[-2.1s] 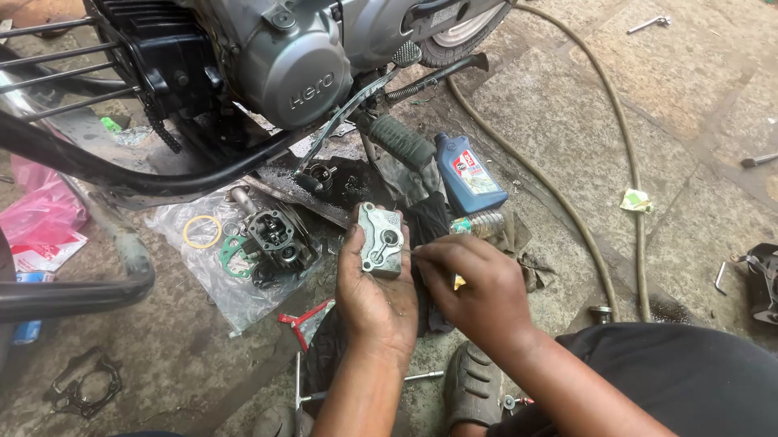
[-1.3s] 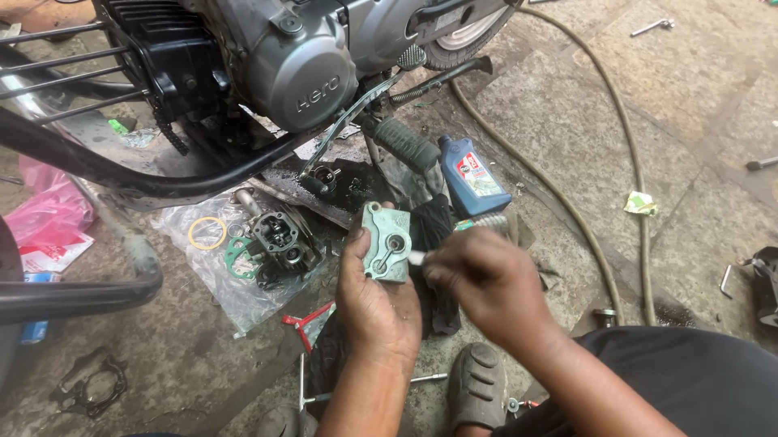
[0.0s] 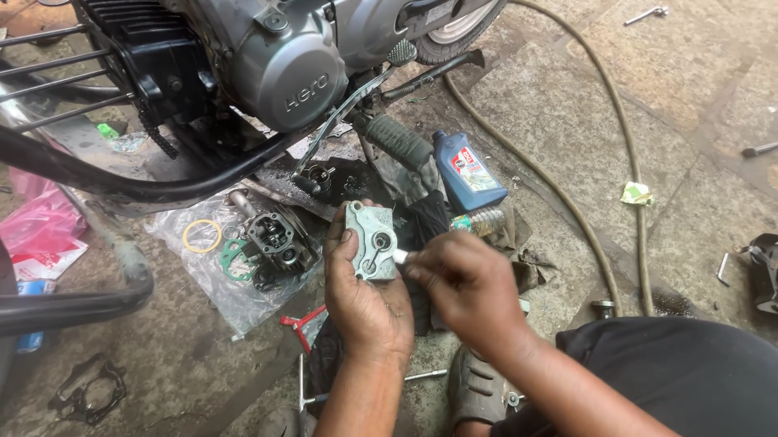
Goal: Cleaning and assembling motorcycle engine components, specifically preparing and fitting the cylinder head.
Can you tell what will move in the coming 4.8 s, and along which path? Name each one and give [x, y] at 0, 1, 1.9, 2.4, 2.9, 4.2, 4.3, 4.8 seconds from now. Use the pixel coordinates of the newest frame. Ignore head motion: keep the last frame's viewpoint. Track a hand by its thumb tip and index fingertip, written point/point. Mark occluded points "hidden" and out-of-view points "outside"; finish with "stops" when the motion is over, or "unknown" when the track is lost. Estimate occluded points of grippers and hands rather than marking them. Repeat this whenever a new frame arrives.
finned metal cylinder head side cover: [372, 242] [382, 247] [403, 264] [408, 272] [412, 273] [413, 275] [409, 282] [411, 274]
small scraper blade: [401, 256] [410, 253] [427, 257] [455, 218] [434, 253] stops
left hand: [350, 241]/[350, 203] [358, 241]/[365, 206] [370, 238]/[409, 221] [383, 247]/[422, 237] [389, 246]/[420, 238] [388, 250]/[418, 245] [387, 252]/[424, 248] [387, 245]/[417, 239]
right hand: [414, 271]/[419, 264] [423, 268]/[422, 258] [437, 272]/[433, 258] [474, 227]/[470, 223] [446, 268]/[447, 256] [448, 266]/[443, 254] [488, 233]/[475, 234] [452, 272]/[451, 265]

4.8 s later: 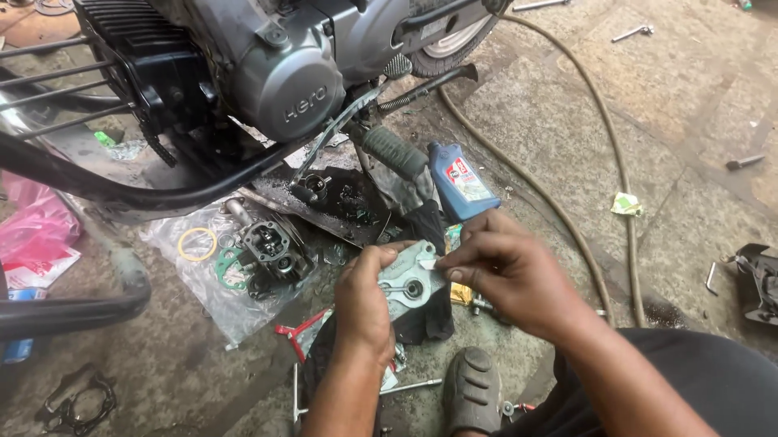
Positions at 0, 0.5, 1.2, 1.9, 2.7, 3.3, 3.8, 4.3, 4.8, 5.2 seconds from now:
finned metal cylinder head side cover: [408, 280] [418, 286] [416, 284] [408, 284] [400, 286] [415, 284] [410, 279] [422, 292] [415, 285] [415, 287]
small scraper blade: [429, 263] [463, 218] [453, 219] [469, 203] [492, 208] [420, 247] [432, 233] [467, 213] [425, 241] [430, 234]
left hand: [385, 252]/[414, 246] [394, 256]/[425, 246] [392, 254]/[424, 245] [381, 260]/[416, 243] [369, 263]/[404, 240] [391, 264]/[416, 242] [381, 266]/[404, 234] [390, 287]/[418, 242] [385, 270]/[410, 234] [386, 268]/[416, 240]
right hand: [449, 278]/[447, 271] [478, 231]/[475, 223] [469, 233]/[468, 226] [482, 219]/[482, 209] [501, 221]/[503, 217] [436, 263]/[439, 254] [449, 254]/[449, 245] [469, 219]/[470, 215] [442, 260]/[443, 249] [450, 255]/[455, 249]

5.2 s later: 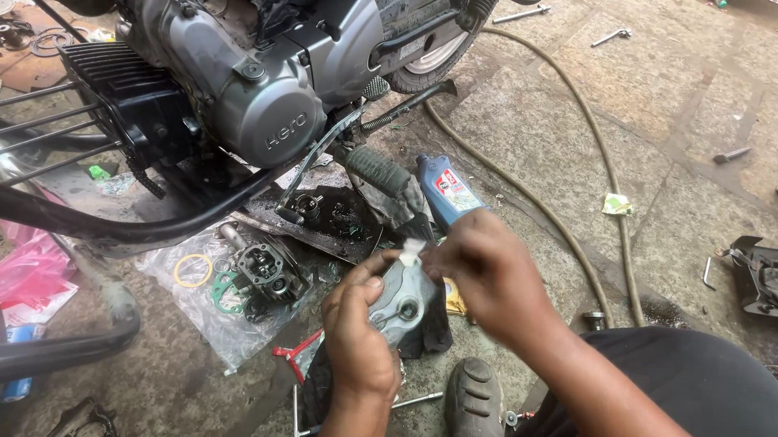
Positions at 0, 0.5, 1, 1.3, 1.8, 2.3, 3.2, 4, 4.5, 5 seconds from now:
finned metal cylinder head side cover: [401, 302] [403, 302] [405, 327] [407, 300] [404, 307] [396, 306] [393, 289] [397, 285] [393, 284] [383, 270]
small scraper blade: [415, 248] [418, 263] [497, 188] [446, 260] [432, 281] [430, 288] [412, 288] [435, 238] [448, 219] [449, 236]
left hand: [371, 285]/[401, 254] [373, 281]/[404, 249] [375, 295]/[419, 277] [382, 269]/[389, 268] [386, 272]/[379, 281] [379, 268]/[377, 278] [367, 262]/[367, 270] [369, 260]/[367, 270] [359, 263]/[360, 272] [350, 258]/[382, 230]
right hand: [437, 268]/[440, 261] [442, 280]/[440, 272] [510, 205]/[511, 200] [473, 270]/[475, 267] [469, 274]/[465, 273] [455, 301]/[459, 302] [432, 304]/[431, 295] [453, 251]/[459, 243] [464, 235]/[467, 227] [467, 251]/[459, 237]

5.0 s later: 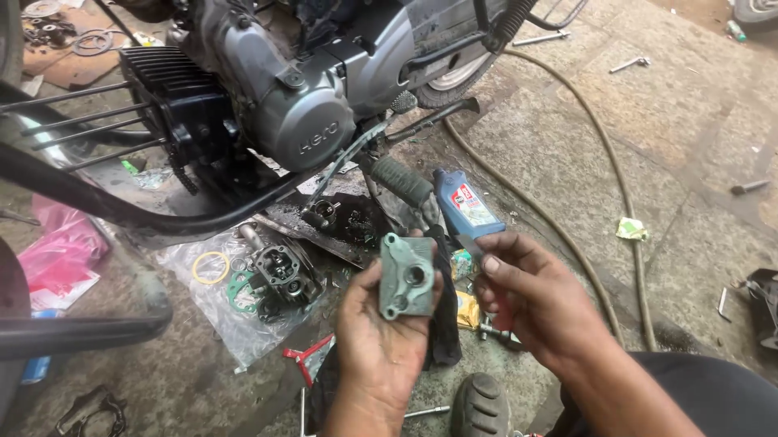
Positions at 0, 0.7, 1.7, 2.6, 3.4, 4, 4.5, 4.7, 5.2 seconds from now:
finned metal cylinder head side cover: [407, 277] [427, 286] [424, 287] [406, 277] [332, 288] [328, 284] [354, 311] [380, 311] [343, 347]
small scraper blade: [472, 248] [451, 256] [440, 265] [435, 291] hidden hidden hidden hidden hidden
black cloth rag: [440, 325] [440, 325] [440, 325] [440, 325] [440, 325] [396, 317] hidden hidden hidden
left hand: [377, 263]/[407, 237] [401, 260]/[410, 240] [397, 262]/[406, 242] [371, 256]/[391, 236] [292, 277]/[316, 255] [283, 273]/[309, 242] [306, 283]/[327, 255] [355, 302]/[376, 283] [316, 314]/[334, 298]
right hand: [489, 263]/[481, 249] [468, 283]/[461, 270] [458, 275]/[453, 265] [449, 304]/[444, 291] [476, 339]/[465, 330] [459, 271]/[452, 272] [482, 318]/[468, 325] [394, 345]/[401, 320] [398, 292]/[408, 280]

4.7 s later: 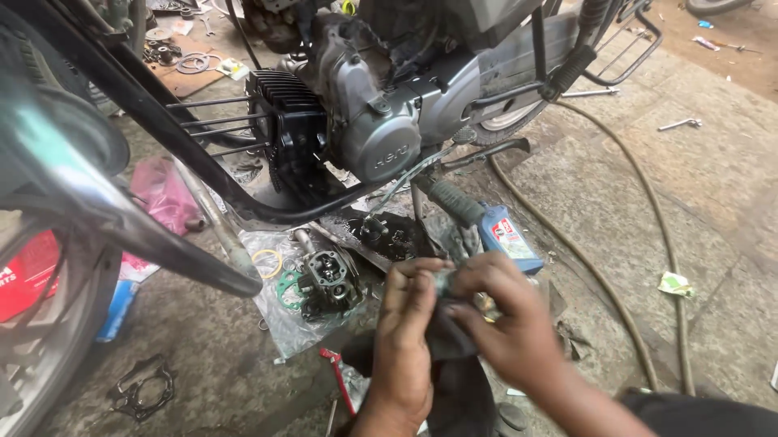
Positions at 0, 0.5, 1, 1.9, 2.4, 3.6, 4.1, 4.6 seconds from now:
finned metal cylinder head side cover: [439, 286] [401, 317] [389, 313] [389, 312] [388, 308] [398, 312] [371, 317] [426, 330]
black cloth rag: [452, 358] [451, 367] [435, 367] [437, 378] [428, 382] [412, 378] [396, 408] [400, 388]
left hand: [421, 275]/[437, 265] [384, 285]/[398, 277] [360, 284]/[374, 269] [354, 283]/[372, 274] [355, 282]/[374, 272] [373, 283]/[394, 276] [341, 294]/[359, 287] [410, 316]/[397, 325]
right hand: [446, 317]/[454, 298] [450, 282]/[460, 273] [439, 315]/[445, 304] [440, 302]/[435, 295] [431, 312]/[423, 301] [420, 319]/[422, 300] [397, 355]/[399, 348] [426, 359]/[435, 319]

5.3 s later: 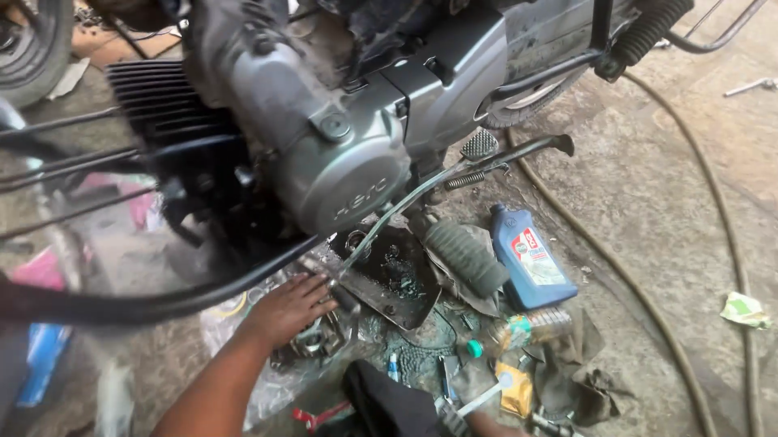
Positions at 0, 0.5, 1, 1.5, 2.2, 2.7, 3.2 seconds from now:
finned metal cylinder head side cover: [452, 419] [520, 365] [655, 416] outside outside outside outside
cylinder head with spark plug: [310, 334] [340, 388] hidden outside hidden outside outside
left hand: [302, 313]/[336, 302] [310, 383]/[356, 334] outside outside/[653, 423] outside outside outside
right hand: [459, 433]/[473, 384] [534, 414]/[541, 357] unknown

